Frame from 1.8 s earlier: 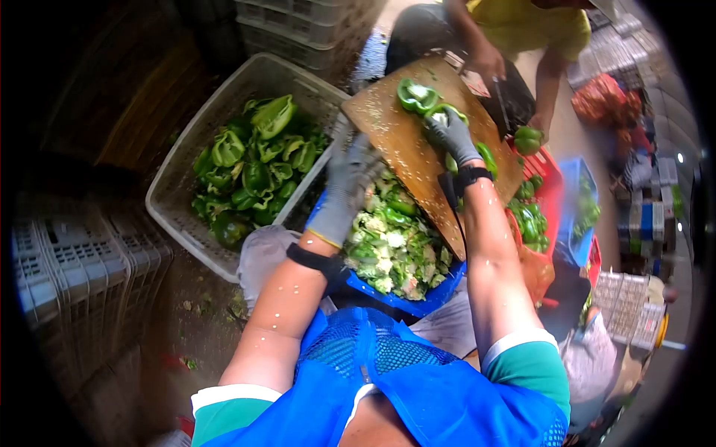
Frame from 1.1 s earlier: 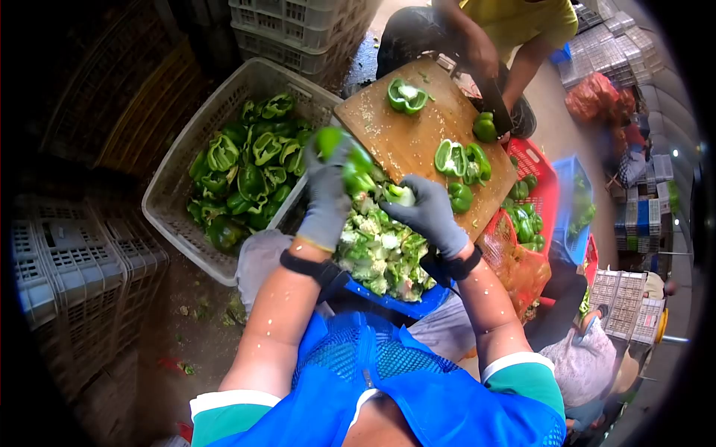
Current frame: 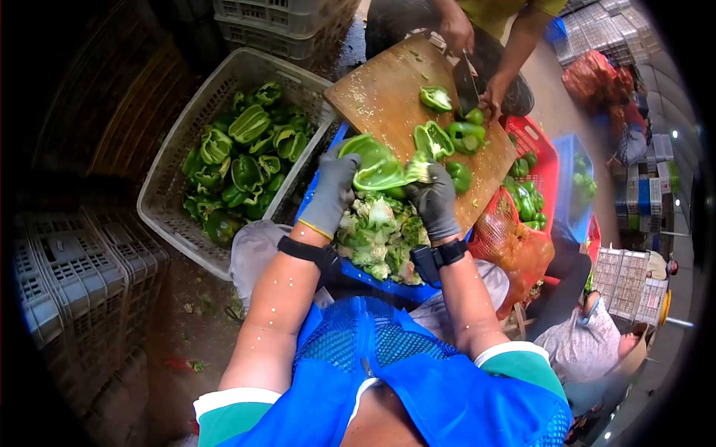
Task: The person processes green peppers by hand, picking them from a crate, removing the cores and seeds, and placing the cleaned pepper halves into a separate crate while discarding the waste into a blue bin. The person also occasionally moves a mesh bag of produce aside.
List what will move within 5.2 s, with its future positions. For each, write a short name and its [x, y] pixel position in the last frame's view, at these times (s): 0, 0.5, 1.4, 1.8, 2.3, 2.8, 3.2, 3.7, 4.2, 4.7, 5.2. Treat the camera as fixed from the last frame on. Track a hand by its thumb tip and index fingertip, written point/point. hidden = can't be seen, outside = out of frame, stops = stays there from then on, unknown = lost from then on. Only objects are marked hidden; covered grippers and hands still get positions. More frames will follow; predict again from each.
green pepper half: [375, 164] [258, 114] hidden hidden hidden hidden hidden hidden hidden hidden hidden
green pepper half: [436, 98] [436, 98] [410, 160] [396, 192] [390, 197] [389, 193] [396, 197] hidden hidden hidden hidden
green pepper half: [458, 177] [458, 177] [458, 177] [458, 177] [458, 177] [458, 177] [458, 177] [455, 172] [427, 221] hidden hidden
left hand: [362, 163]/[364, 140] [291, 111]/[288, 113] [371, 141]/[374, 143] [395, 188]/[400, 166] [390, 212]/[399, 185] [396, 197]/[400, 190] [399, 204]/[405, 191] [367, 159]/[376, 148] [425, 229]/[429, 210] [407, 229]/[395, 212] [407, 232]/[400, 212]
right hand: [432, 164]/[419, 154] [424, 148]/[437, 130] [391, 147]/[385, 140] [398, 204]/[404, 180] [437, 223]/[444, 220] [394, 206]/[403, 199] [434, 197]/[416, 197] [447, 175]/[467, 167] [446, 216]/[424, 205] [434, 207]/[440, 203] [438, 136]/[468, 122]

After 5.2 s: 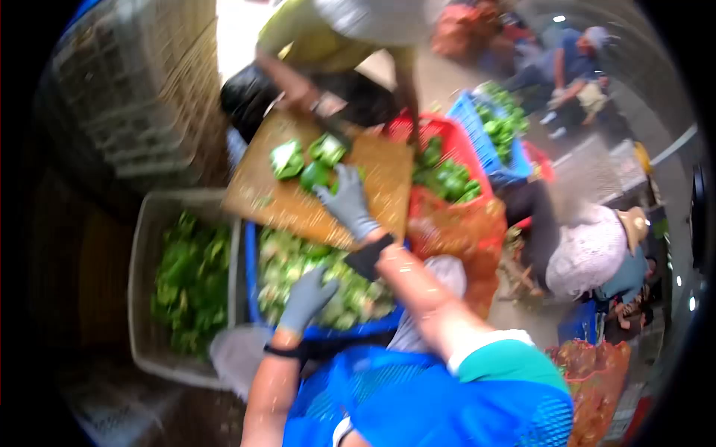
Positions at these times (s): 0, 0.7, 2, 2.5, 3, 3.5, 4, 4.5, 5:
green pepper half: [341, 181] [324, 267] hidden hidden hidden hidden hidden hidden hidden
green pepper half: [315, 177] [315, 177] [327, 255] [349, 289] [267, 232] hidden hidden hidden hidden
green pepper half: [288, 159] [288, 159] [288, 159] [288, 159] [288, 159] [288, 159] [288, 159] [264, 170] [308, 252]
green pepper half: [327, 149] [327, 149] [327, 149] [327, 149] [327, 149] [311, 226] [285, 256] [168, 231] hidden
left hand: [336, 281]/[325, 267] [341, 279]/[333, 251] [327, 265]/[313, 235] [345, 299]/[348, 268] [334, 280]/[314, 253] [299, 241]/[295, 236] [282, 256]/[273, 236] [252, 235]/[253, 226] [295, 253]/[290, 239]
right hand: [315, 191]/[334, 163] [341, 279]/[336, 242] [321, 250]/[317, 240] [348, 297]/[340, 280] [303, 190]/[294, 188] [315, 227]/[318, 211] [348, 206]/[339, 217] [256, 172]/[263, 163] [311, 239]/[311, 238]

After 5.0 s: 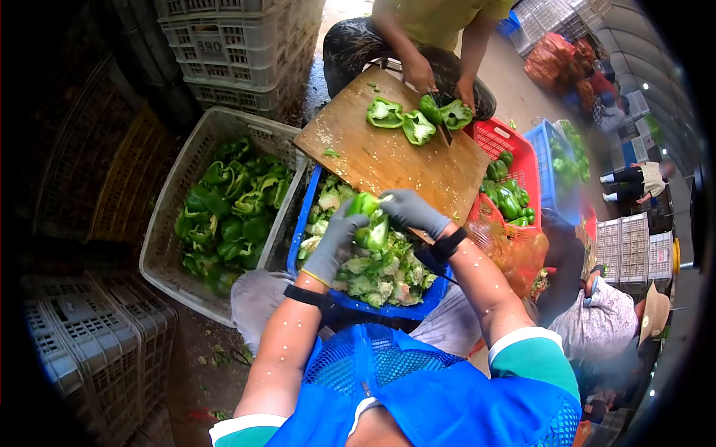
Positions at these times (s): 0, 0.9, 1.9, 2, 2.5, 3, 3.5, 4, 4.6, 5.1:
green pepper half: [385, 113] [349, 138] [240, 190] hidden hidden hidden hidden hidden hidden hidden
green pepper half: [418, 127] [418, 127] [392, 163] [380, 168] [351, 203] [233, 156] [233, 156] hidden hidden hidden
green pepper half: [431, 110] [431, 110] [431, 110] [431, 110] [431, 110] [372, 136] [364, 196] [245, 182] hidden hidden
green pepper half: [455, 114] [455, 114] [455, 114] [455, 114] [455, 114] [455, 114] [455, 114] [433, 143] [374, 246] [209, 235]
left hand: [364, 216]/[361, 200] [335, 182]/[338, 174] [325, 184]/[327, 176] [343, 190]/[339, 183] [339, 195]/[335, 177] [320, 177]/[320, 175] [363, 199]/[352, 177] [301, 177]/[311, 161] [384, 232]/[386, 207] [227, 230]/[205, 202]
right hand: [383, 207]/[381, 206] [354, 124]/[354, 119] [394, 158]/[395, 138] [383, 163]/[380, 142] [389, 190]/[379, 181] [371, 148]/[375, 140] [354, 232]/[368, 217] [429, 149]/[455, 145] [389, 218]/[388, 189] [352, 255]/[350, 223]

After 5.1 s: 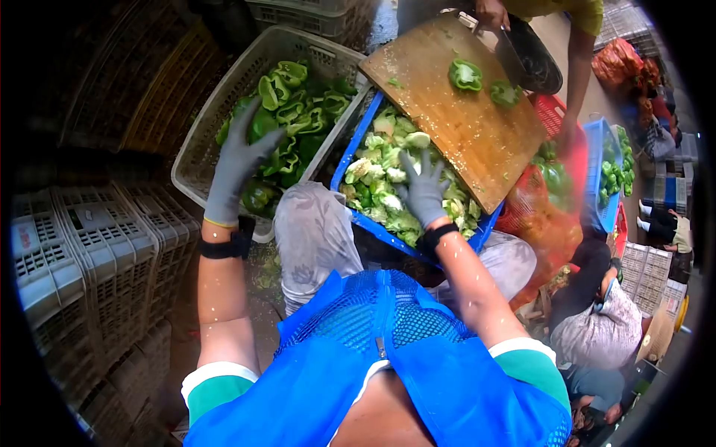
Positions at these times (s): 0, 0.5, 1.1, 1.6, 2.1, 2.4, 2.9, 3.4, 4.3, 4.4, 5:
green pepper half: [505, 94] [505, 94] [505, 94] [505, 94] [505, 94] [505, 94] [489, 106] [439, 124] hidden hidden hidden
left hand: [278, 131]/[259, 102] [288, 111]/[269, 85] [300, 114]/[294, 97] [271, 167]/[272, 139] [305, 164]/[309, 127] [281, 192]/[286, 152] [300, 184]/[303, 160] [417, 115]/[423, 102] [285, 155]/[276, 111] [314, 172]/[308, 124] [475, 260]/[476, 240]
right hand: [399, 188]/[403, 155] [388, 194]/[406, 157] [388, 190]/[408, 158] [388, 192]/[406, 159] [385, 187]/[404, 159] [392, 191]/[405, 157] [494, 98]/[509, 119] [431, 119]/[436, 106] [451, 217]/[463, 196] [472, 234]/[482, 216] [456, 343]/[452, 342]

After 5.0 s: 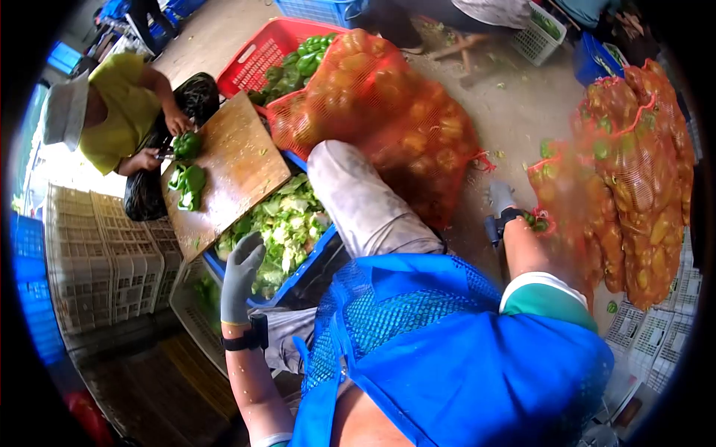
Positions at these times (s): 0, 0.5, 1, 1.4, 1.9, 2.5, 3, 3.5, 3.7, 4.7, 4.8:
orange mesh bag of peppers: [380, 117] [380, 117] [375, 110] [378, 87] [399, 116] [348, 8] outside [257, 9] [276, 38] [271, 37] [279, 49]
left hand: [261, 248]/[259, 234] [278, 154]/[276, 150] [293, 107]/[288, 107] [301, 97]/[306, 103] [299, 38]/[305, 47] outside outside outside outside outside outside
right hand: [484, 187]/[482, 192] [436, 223]/[436, 228] [406, 165]/[407, 171] [334, 130]/[338, 135] [452, 155]/[457, 161] unknown

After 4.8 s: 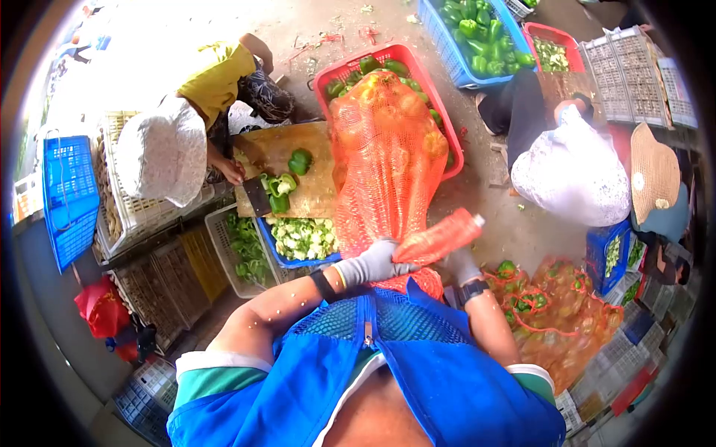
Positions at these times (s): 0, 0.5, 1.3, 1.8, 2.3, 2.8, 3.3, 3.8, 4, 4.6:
green pepper half: hidden hidden [283, 183] [283, 183] [283, 183] [283, 183] [283, 188] [322, 285] [314, 281] hidden
orange mesh bag of peppers: [386, 162] [402, 179] [412, 188] [404, 190] [393, 169] stops
left hand: [415, 269]/[418, 258] [425, 301]/[438, 276] [318, 273]/[320, 269] [312, 309]/[314, 307] [309, 331]/[313, 327] [282, 336]/[281, 333] [294, 254]/[293, 247] [314, 287]/[323, 284] [307, 290]/[310, 280] [249, 284]/[236, 280]
right hand: [435, 236]/[426, 233] [452, 259]/[441, 261] [458, 256]/[450, 253] [426, 248]/[422, 245] [387, 290]/[383, 282] [347, 294]/[350, 293] [293, 199]/[282, 191] [326, 299]/[319, 288] [321, 291]/[320, 284] [322, 221]/[334, 206]

